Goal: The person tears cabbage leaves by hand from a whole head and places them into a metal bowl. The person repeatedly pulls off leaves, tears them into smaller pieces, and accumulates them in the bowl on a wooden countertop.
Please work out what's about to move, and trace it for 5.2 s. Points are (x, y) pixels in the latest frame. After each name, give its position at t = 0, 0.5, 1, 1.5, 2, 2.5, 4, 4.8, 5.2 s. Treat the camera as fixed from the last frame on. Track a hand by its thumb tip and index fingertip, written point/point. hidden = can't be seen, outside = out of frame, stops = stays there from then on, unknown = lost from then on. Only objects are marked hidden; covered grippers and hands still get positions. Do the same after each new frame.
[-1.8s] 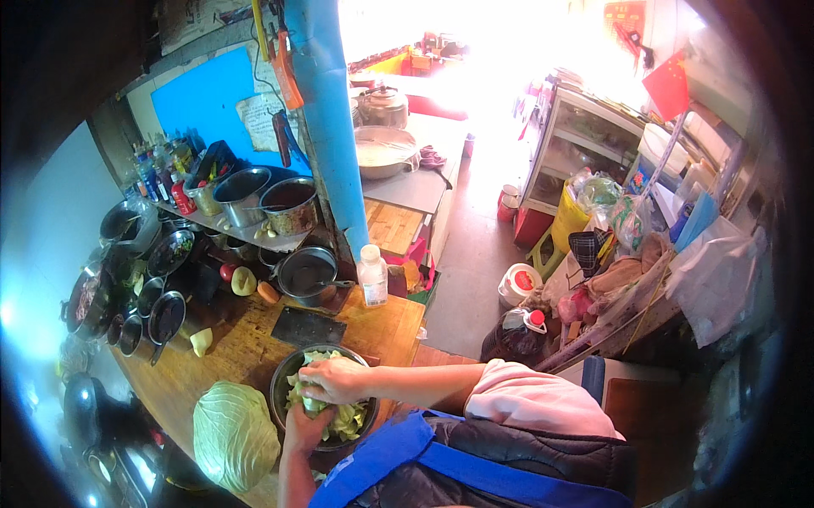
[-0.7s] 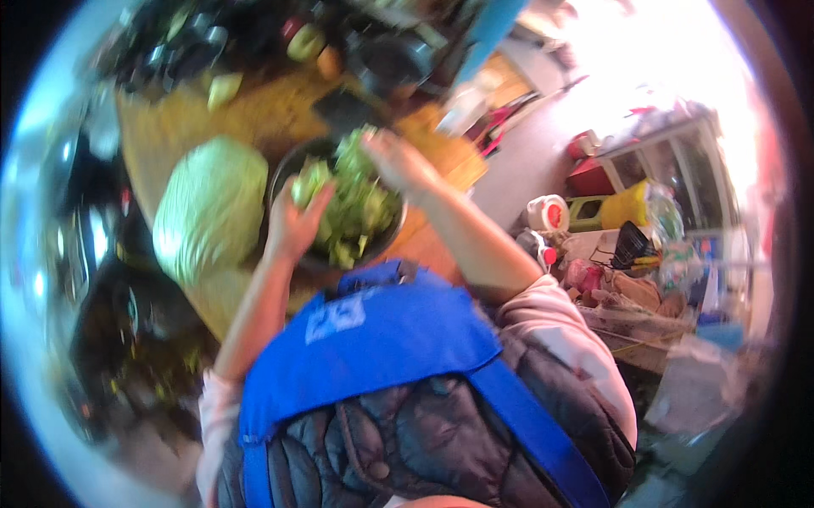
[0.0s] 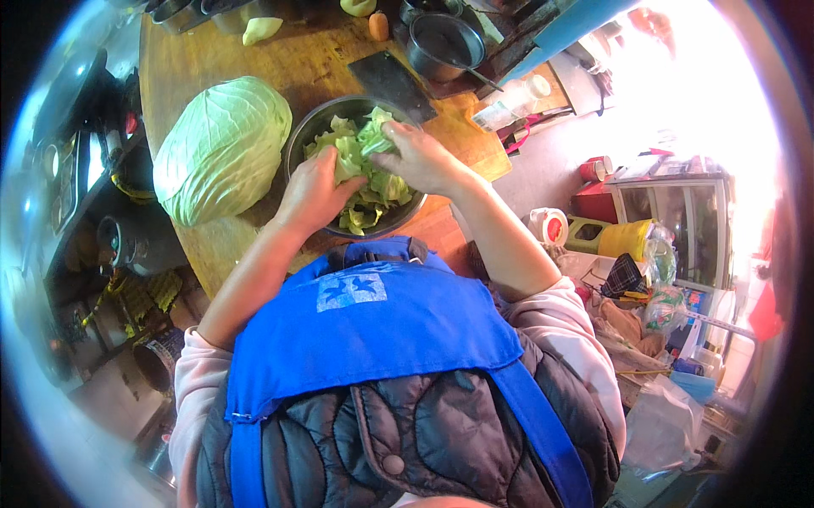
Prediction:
head of cabbage: (221, 150) (221, 150) (221, 150) (221, 150) (221, 150) (221, 150) (224, 166) stops
handful of cabbage leaves: (360, 146) (357, 165) (391, 145) (358, 164) hidden hidden hidden hidden hidden
pointed cabbage leaf: hidden hidden hidden hidden hidden hidden (300, 39) (285, 161) (285, 161)
left hand: (351, 185)/(337, 163) (353, 184)/(354, 156) (345, 176)/(345, 159) (345, 206)/(336, 159) (351, 210)/(351, 192) (216, 231)/(208, 222) (170, 215)/(185, 191) (166, 212)/(183, 190) (162, 215)/(179, 191)
right hand: (377, 155)/(377, 128) (351, 180)/(350, 154) (392, 126)/(394, 123) (377, 182)/(362, 156) (387, 161)/(375, 146) (366, 157)/(379, 146) outside/(362, 1) (257, 184)/(289, 123) (302, 132)/(305, 130)

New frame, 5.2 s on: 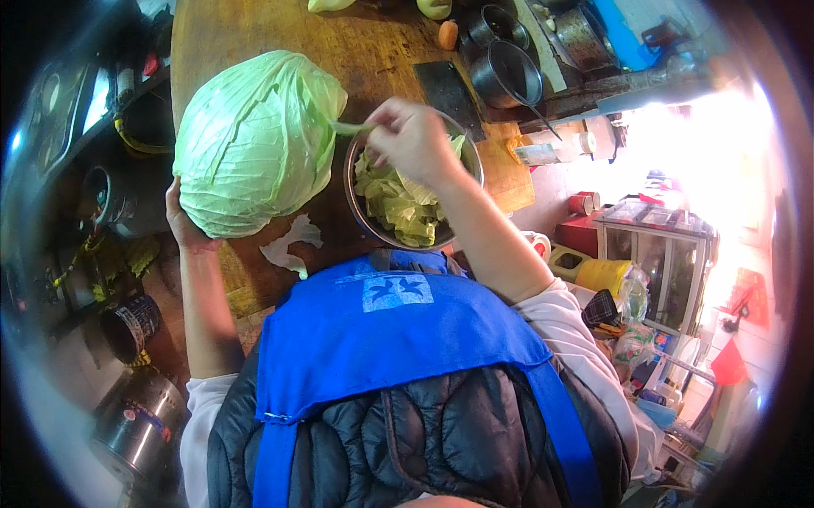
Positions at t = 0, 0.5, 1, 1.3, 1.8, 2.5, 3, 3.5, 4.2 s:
head of cabbage: (258, 142) (261, 142) (263, 136) (253, 129) (208, 108) (220, 104) (210, 103) (200, 109) (214, 111)
ragged cabbage leaves: hidden hidden (329, 49) (313, 38) (313, 68) (249, 164) (326, 145) (332, 77) (332, 77)
left hand: (176, 178)/(200, 154) (176, 176)/(202, 156) (182, 186)/(215, 160) (182, 180)/(219, 155) (172, 176)/(212, 154) (181, 182)/(204, 158) (181, 181)/(212, 156) (182, 186)/(209, 159) (183, 187)/(224, 162)
right hand: (372, 126)/(372, 124) (350, 122)/(362, 113) (316, 95)/(317, 89) (300, 70)/(304, 59) (316, 104)/(297, 82) (262, 187)/(278, 174) (341, 141)/(314, 140) (230, 183)/(260, 115) (251, 183)/(255, 137)

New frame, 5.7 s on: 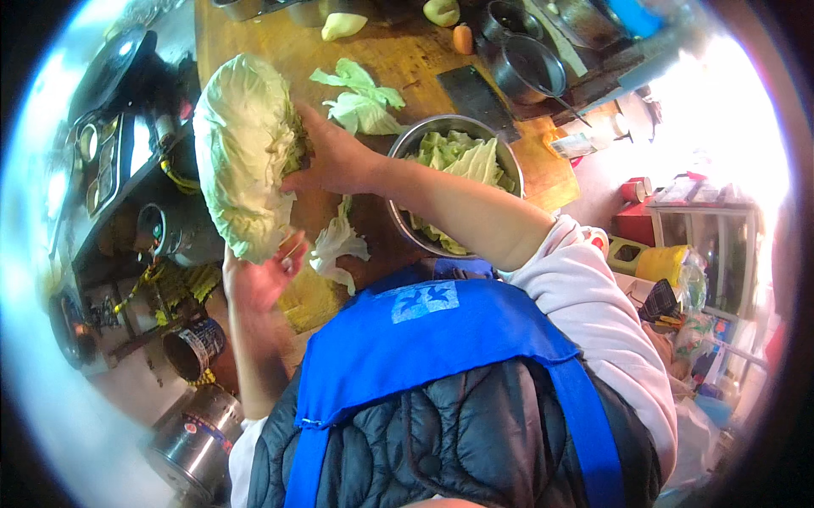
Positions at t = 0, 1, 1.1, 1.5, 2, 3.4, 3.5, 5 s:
head of cabbage: (248, 152) (244, 169) (243, 175) (227, 192) (212, 200) (244, 151) (247, 150) (247, 176)
cleaver with wooden handle: (478, 100) (478, 100) (478, 104) (509, 136) (575, 284) (270, 134) (272, 125) (274, 115)
left hand: (234, 234)/(265, 224) (202, 188)/(146, 159) (197, 193)/(142, 170) (174, 192)/(156, 175) (190, 189)/(160, 148) (258, 135)/(197, 90) (260, 132)/(200, 88) (259, 145)/(198, 108)
right hand: (286, 190)/(294, 104) (506, 187)/(512, 169) (505, 188)/(510, 168) (540, 204)/(544, 181) (534, 355)/(549, 333) (294, 238)/(314, 234) (294, 231)/(315, 225) (288, 185)/(318, 188)

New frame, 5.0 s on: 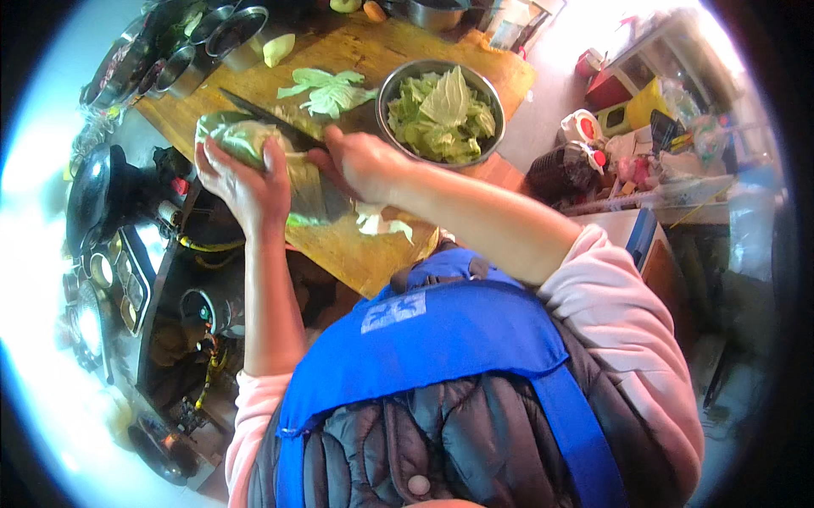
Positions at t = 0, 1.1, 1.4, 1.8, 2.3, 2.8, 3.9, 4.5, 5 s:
head of cabbage: (273, 163) (254, 214) (258, 231) (266, 225) (260, 155) (268, 155) stops
cleaver with wooden handle: (270, 118) (485, 65) (521, 96) (479, 73) stops
pile of cabbage core scraps: hidden (353, 129) (353, 129) (353, 129) (357, 123) (356, 131) (387, 209) (405, 176) (402, 189)
pale cabbage leaf scrap: (379, 224) (379, 224) (379, 224) (379, 224) (379, 224) (379, 224) (419, 233) hidden hidden
left hand: (270, 140)/(206, 133) (216, 249)/(186, 242) (208, 274)/(219, 269) (222, 276)/(231, 263) (219, 192)/(229, 181) (268, 217)/(260, 215) (408, 252)/(394, 214) (411, 233)/(403, 213) (402, 249)/(389, 233)
right hand: (311, 153)/(335, 150) (532, 121)/(536, 111) (545, 143)/(549, 124) (508, 122)/(503, 107) (347, 171)/(340, 146) (344, 150)/(338, 122) (399, 211)/(381, 193) (410, 170)/(399, 161) (414, 164)/(403, 157)

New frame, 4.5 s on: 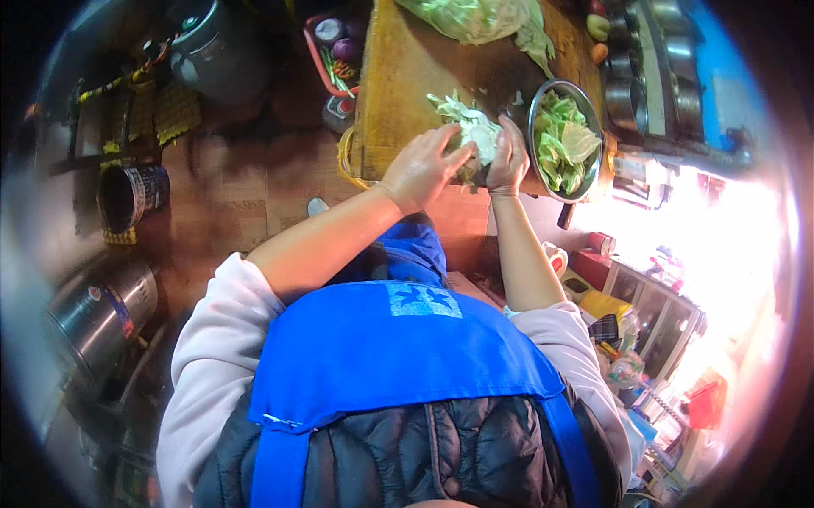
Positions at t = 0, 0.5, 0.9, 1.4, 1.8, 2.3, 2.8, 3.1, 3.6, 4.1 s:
pointed cabbage leaf: (579, 141) (579, 141) (579, 141) (579, 141) (579, 141) (556, 130) hidden hidden hidden hidden
ragged cabbage leaves: (535, 41) (535, 41) (535, 41) (535, 41) (535, 41) (535, 41) (535, 41) (523, 27) (566, 32) (589, 104)
pile of cabbage core scraps: (469, 131) (460, 134) (316, 165) (324, 174) (324, 174) hidden hidden hidden hidden hidden
left hand: (457, 165)/(474, 147) (440, 164)/(452, 143) (310, 199)/(304, 167) (270, 182)/(274, 175) (356, 112)/(353, 109) (548, 137)/(566, 120) (571, 102)/(561, 111) (534, 67)/(531, 68) (570, 52)/(559, 49) (574, 125)/(573, 123)
right hand: (503, 134)/(500, 119) (509, 135)/(505, 122) (505, 134)/(503, 121) (488, 133)/(495, 125) (517, 170)/(527, 156) (564, 130)/(562, 128) (603, 121)/(596, 118) (536, 30)/(538, 36) (557, 49)/(551, 44) (575, 134)/(590, 123)

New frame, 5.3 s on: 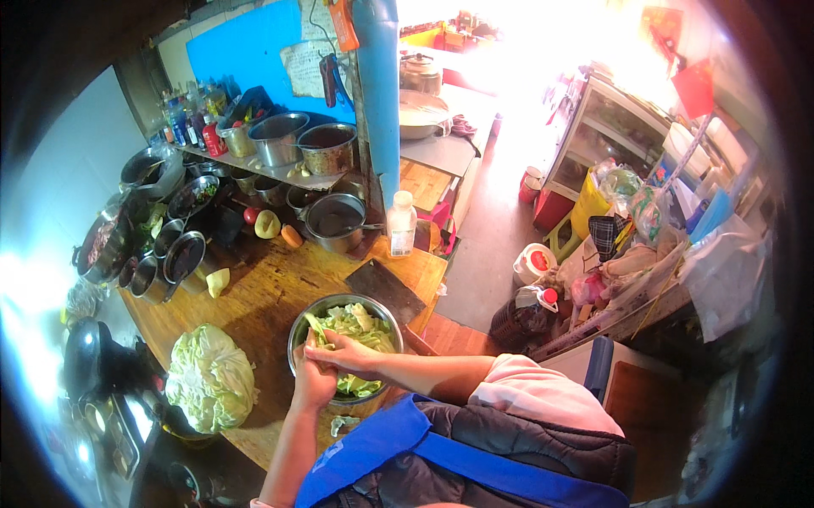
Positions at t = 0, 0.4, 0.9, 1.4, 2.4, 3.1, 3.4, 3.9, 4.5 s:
head of cabbage: (210, 378) (210, 378) (210, 378) (210, 378) (210, 378) (210, 378) (210, 383) (216, 381) (219, 409)
metal bowl: (346, 348) (346, 348) (346, 348) (345, 349) (299, 300) stops
ragged cabbage leaves: (318, 334) (314, 340) (344, 332) hidden hidden hidden hidden hidden hidden
left hand: (334, 358)/(309, 326) (336, 362)/(317, 330) (354, 373)/(339, 362) (308, 382)/(293, 369) (350, 429)/(346, 420) (285, 380)/(270, 372) (225, 432)/(201, 429) (183, 395)/(190, 396) (220, 434)/(183, 431)
right hand: (309, 347)/(311, 340) (309, 337)/(301, 334) (330, 314)/(335, 327) (379, 309)/(375, 304) (422, 301)/(419, 284) (290, 353)/(278, 340) (215, 373)/(203, 331) (227, 364)/(213, 339) (258, 393)/(237, 362)

